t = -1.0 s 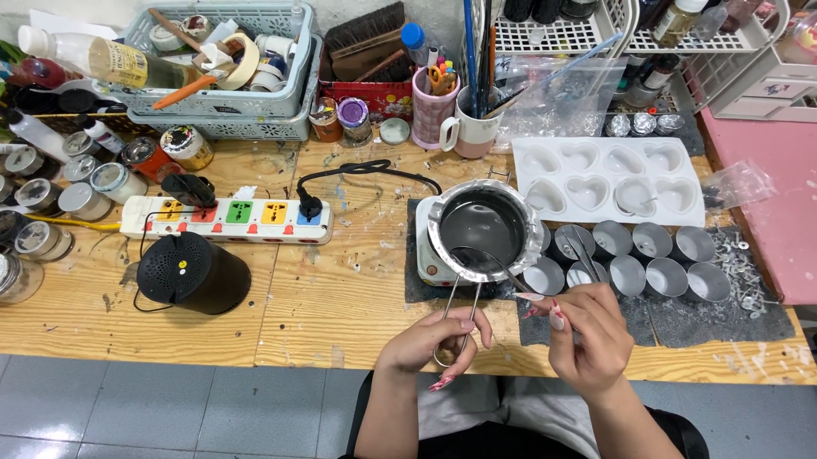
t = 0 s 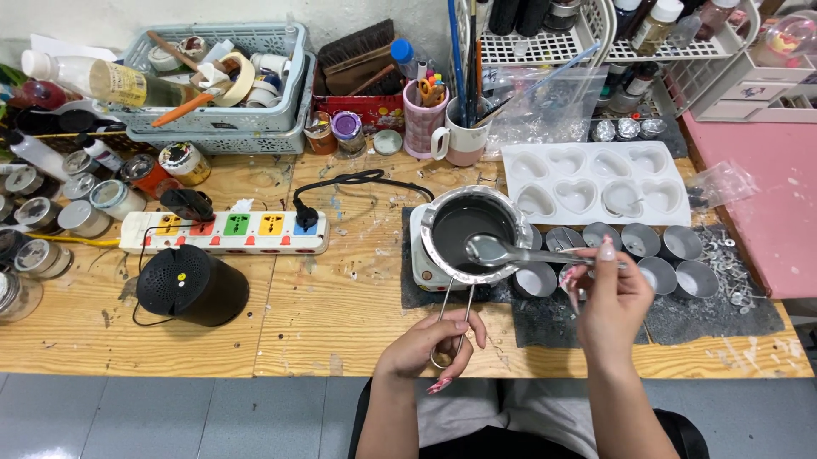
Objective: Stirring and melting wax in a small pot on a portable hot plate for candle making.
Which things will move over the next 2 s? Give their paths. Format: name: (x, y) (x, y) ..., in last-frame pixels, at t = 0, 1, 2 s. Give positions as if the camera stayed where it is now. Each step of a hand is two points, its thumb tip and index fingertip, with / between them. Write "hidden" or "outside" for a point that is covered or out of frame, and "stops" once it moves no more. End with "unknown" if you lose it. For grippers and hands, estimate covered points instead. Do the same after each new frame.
metal spoon: (539, 256) (765, 271) (514, 259)
right hand: (608, 248)/(583, 254) (784, 292)/(774, 288) (551, 246)/(528, 253)

